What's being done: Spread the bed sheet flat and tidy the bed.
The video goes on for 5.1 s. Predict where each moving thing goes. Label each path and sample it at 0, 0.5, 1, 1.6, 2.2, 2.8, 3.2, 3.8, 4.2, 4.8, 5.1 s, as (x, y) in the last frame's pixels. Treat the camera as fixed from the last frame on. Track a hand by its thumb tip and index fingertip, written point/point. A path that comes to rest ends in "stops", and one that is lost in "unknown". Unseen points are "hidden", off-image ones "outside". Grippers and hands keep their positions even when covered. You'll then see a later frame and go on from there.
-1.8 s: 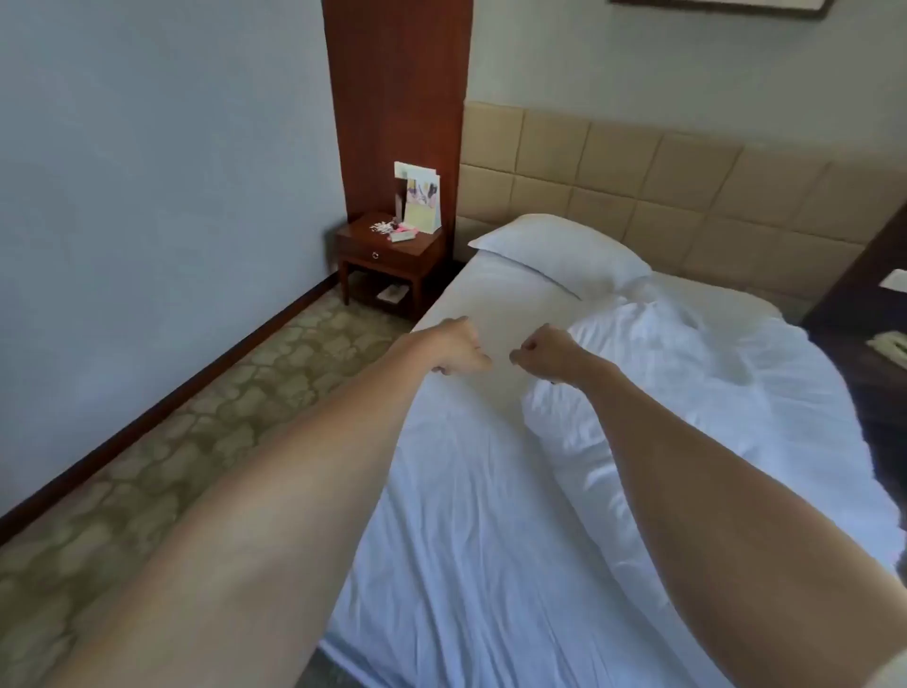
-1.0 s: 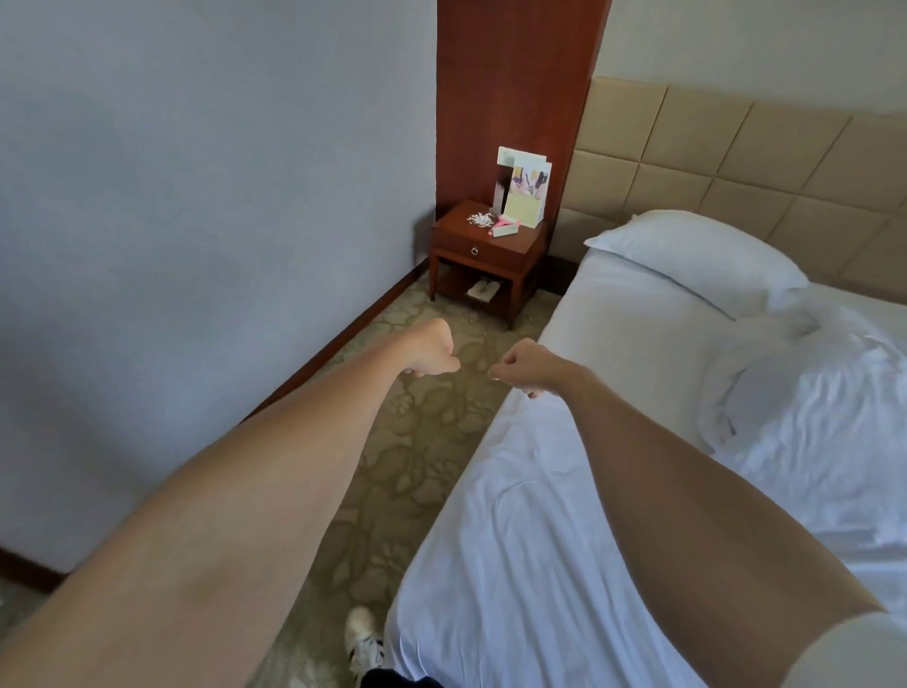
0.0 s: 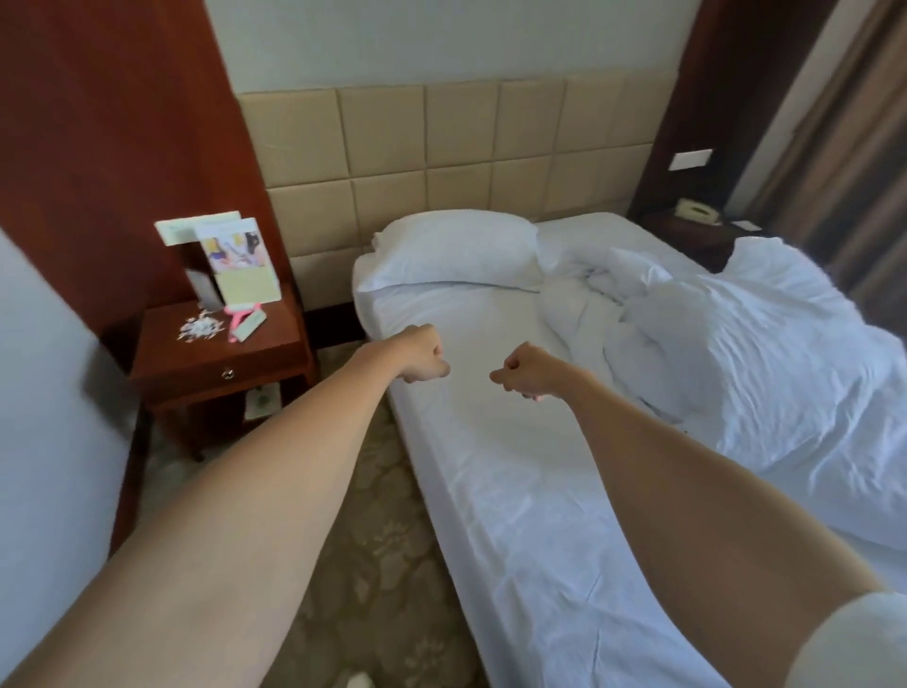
white duvet in its cover: (737, 355) (737, 355) (737, 355) (737, 355) (710, 336) (719, 338) (711, 337) (698, 351) (710, 360) stops
left hand: (436, 369)/(425, 361) (482, 285)/(476, 273) (567, 263)/(563, 251) (628, 306)/(636, 302) (671, 308)/(677, 304) (736, 309)/(721, 311) (690, 347)/(714, 332) (630, 433)/(653, 450) (650, 370)/(663, 384) (664, 363)/(714, 348) (670, 355)/(681, 362)
right hand: (496, 377)/(514, 393) (533, 300)/(540, 313) (609, 277)/(613, 283) (656, 309)/(660, 291) (682, 287)/(676, 296) (692, 330)/(691, 346) (667, 337)/(664, 357) (715, 359)/(705, 365) (682, 356)/(675, 363) (692, 351)/(683, 355) (680, 364)/(690, 369)

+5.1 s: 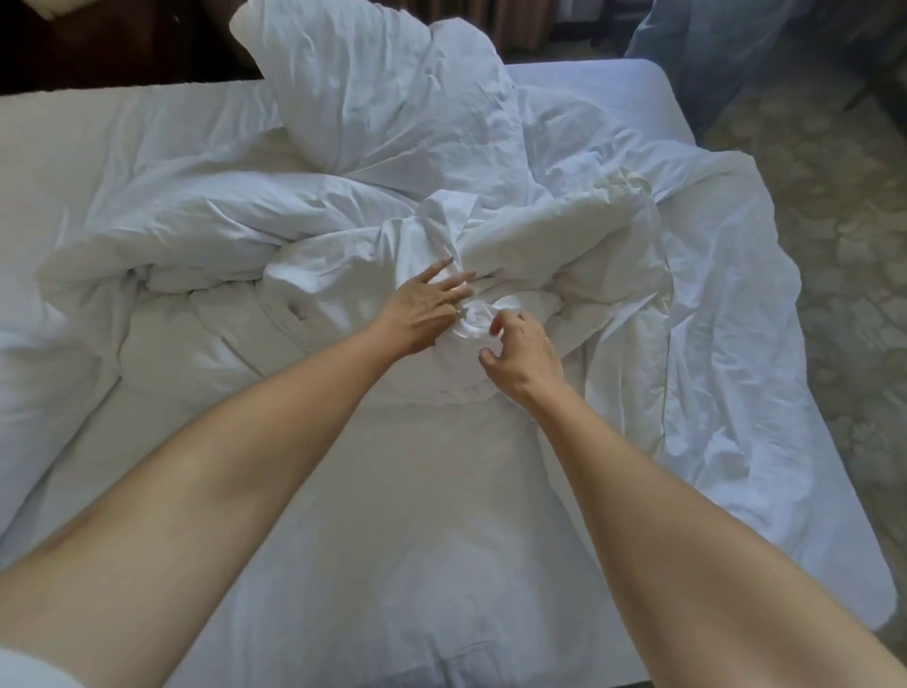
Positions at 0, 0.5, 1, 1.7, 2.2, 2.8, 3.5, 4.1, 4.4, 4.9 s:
white duvet in its cover: (446, 248) (432, 271) (420, 330) (369, 402) (370, 458) (331, 459) (202, 506) (87, 461) (57, 436) (122, 434)
left hand: (436, 324)/(450, 312) (386, 403)/(391, 364) (286, 494)/(315, 418) outside/(19, 648) outside outside outside outside outside outside
right hand: (487, 346)/(494, 331) (403, 406)/(423, 382) (300, 532)/(330, 516) (49, 628)/(132, 578) outside outside outside outside outside outside

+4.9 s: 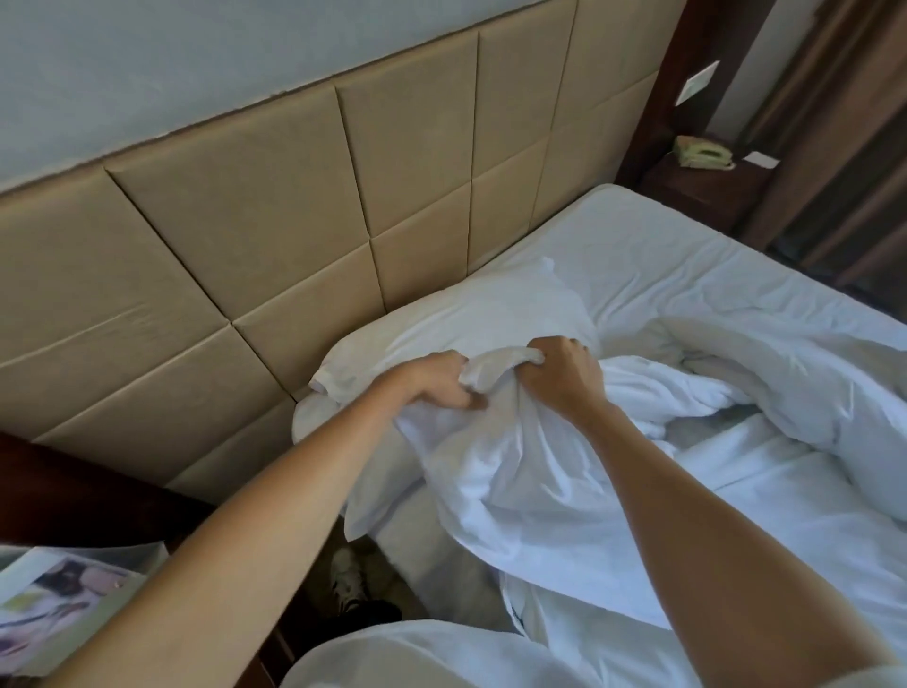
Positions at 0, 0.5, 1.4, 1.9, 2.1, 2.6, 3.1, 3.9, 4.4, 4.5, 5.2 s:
white duvet in its cover: (723, 475) (692, 446) (559, 408) (721, 489) (721, 489) (721, 489) (672, 431) (562, 371) (724, 456) stops
left hand: (488, 404)/(470, 386) (384, 359)/(363, 363) (228, 373)/(239, 356) (397, 381)/(401, 383) (458, 384)/(457, 383) (538, 411)/(547, 365) (503, 310)/(517, 291) (440, 246)/(437, 236) (469, 281)/(468, 288) (467, 293)/(467, 301) (539, 494)/(543, 505)
right hand: (533, 366)/(544, 379) (404, 292)/(448, 331) (308, 323)/(311, 331) (491, 377)/(484, 384) (555, 396)/(548, 403) (562, 405)/(576, 365) (579, 340)/(594, 322) (510, 223)/(510, 211) (525, 278)/(521, 285) (526, 294)/(520, 303) (631, 493)/(624, 499)

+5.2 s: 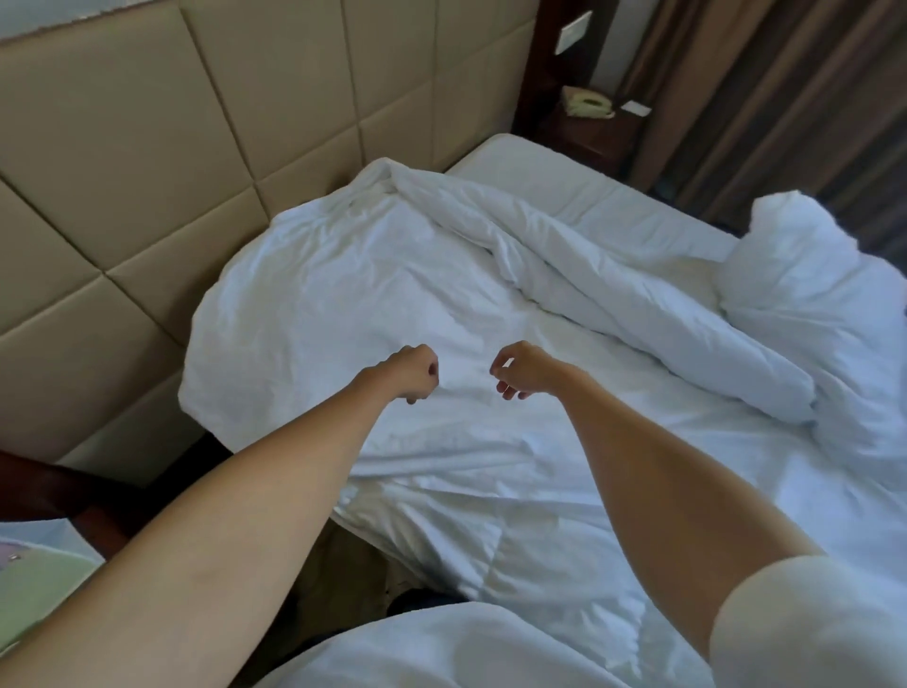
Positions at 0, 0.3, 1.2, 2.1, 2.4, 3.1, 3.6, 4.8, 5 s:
white duvet in its cover: (624, 383) (624, 383) (624, 383) (624, 383) (624, 383) (624, 383) (624, 383) outside outside
left hand: (422, 380)/(427, 390) (525, 506)/(526, 518) outside outside outside outside outside outside outside
right hand: (498, 369)/(496, 377) (606, 513)/(600, 519) outside outside outside outside outside outside outside

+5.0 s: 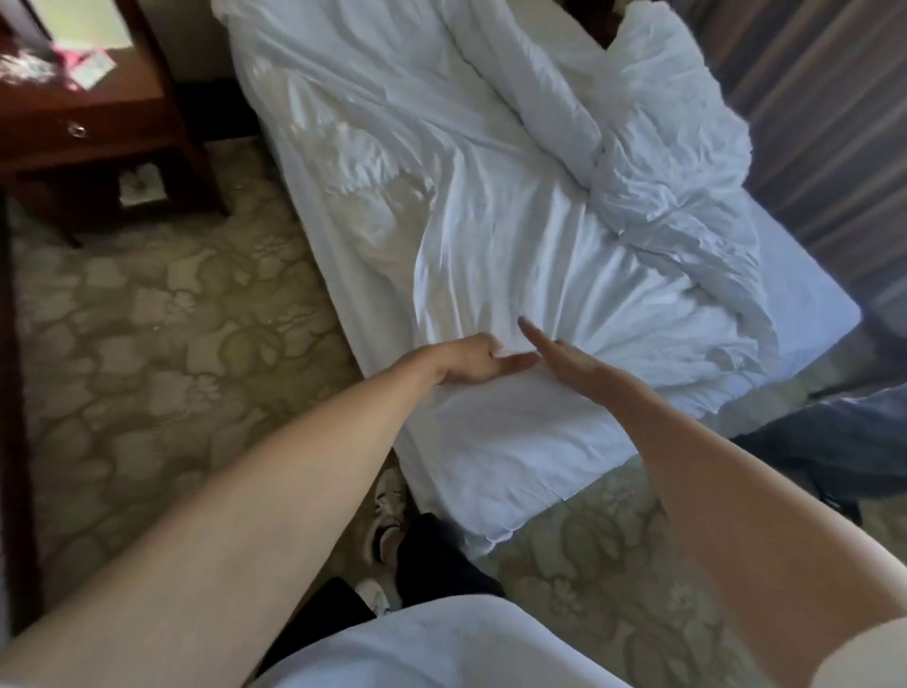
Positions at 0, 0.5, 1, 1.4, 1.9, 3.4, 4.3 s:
white duvet in its cover: (517, 199) (598, 214) (653, 296) (613, 346) (510, 213) (510, 213) (501, 236)
left hand: (538, 355)/(511, 384) (577, 419)/(529, 445) (600, 467)/(549, 495) (510, 566)/(505, 615) (453, 587)/(462, 617) (344, 186)/(339, 194) (365, 236)/(382, 228)
right hand: (510, 325)/(516, 357) (572, 358)/(566, 394) (609, 430)/(589, 453) (536, 541)/(532, 552) (493, 592)/(499, 613) (384, 194)/(405, 211) (371, 263)/(388, 256)

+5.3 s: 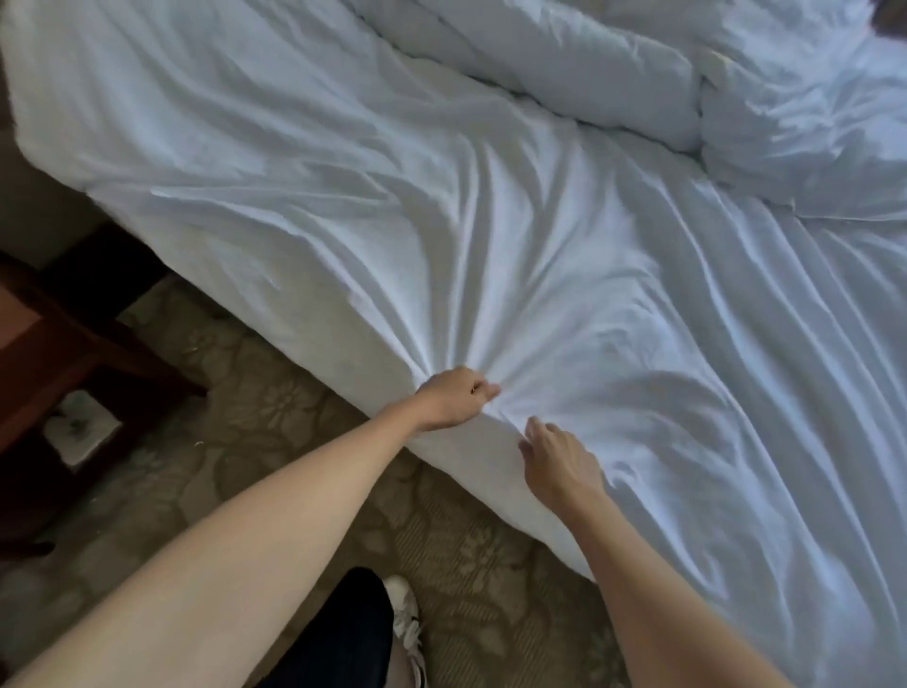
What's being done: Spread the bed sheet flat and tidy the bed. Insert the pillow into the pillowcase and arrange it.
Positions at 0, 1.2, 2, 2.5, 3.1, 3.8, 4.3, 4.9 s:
white duvet in its cover: (567, 213) (564, 199) (564, 199) (564, 199) (564, 199) (564, 199) (564, 199) (631, 154)
left hand: (496, 383)/(475, 409) outside outside outside outside (874, 115)/(829, 131) (817, 117)/(768, 122) outside/(890, 76)

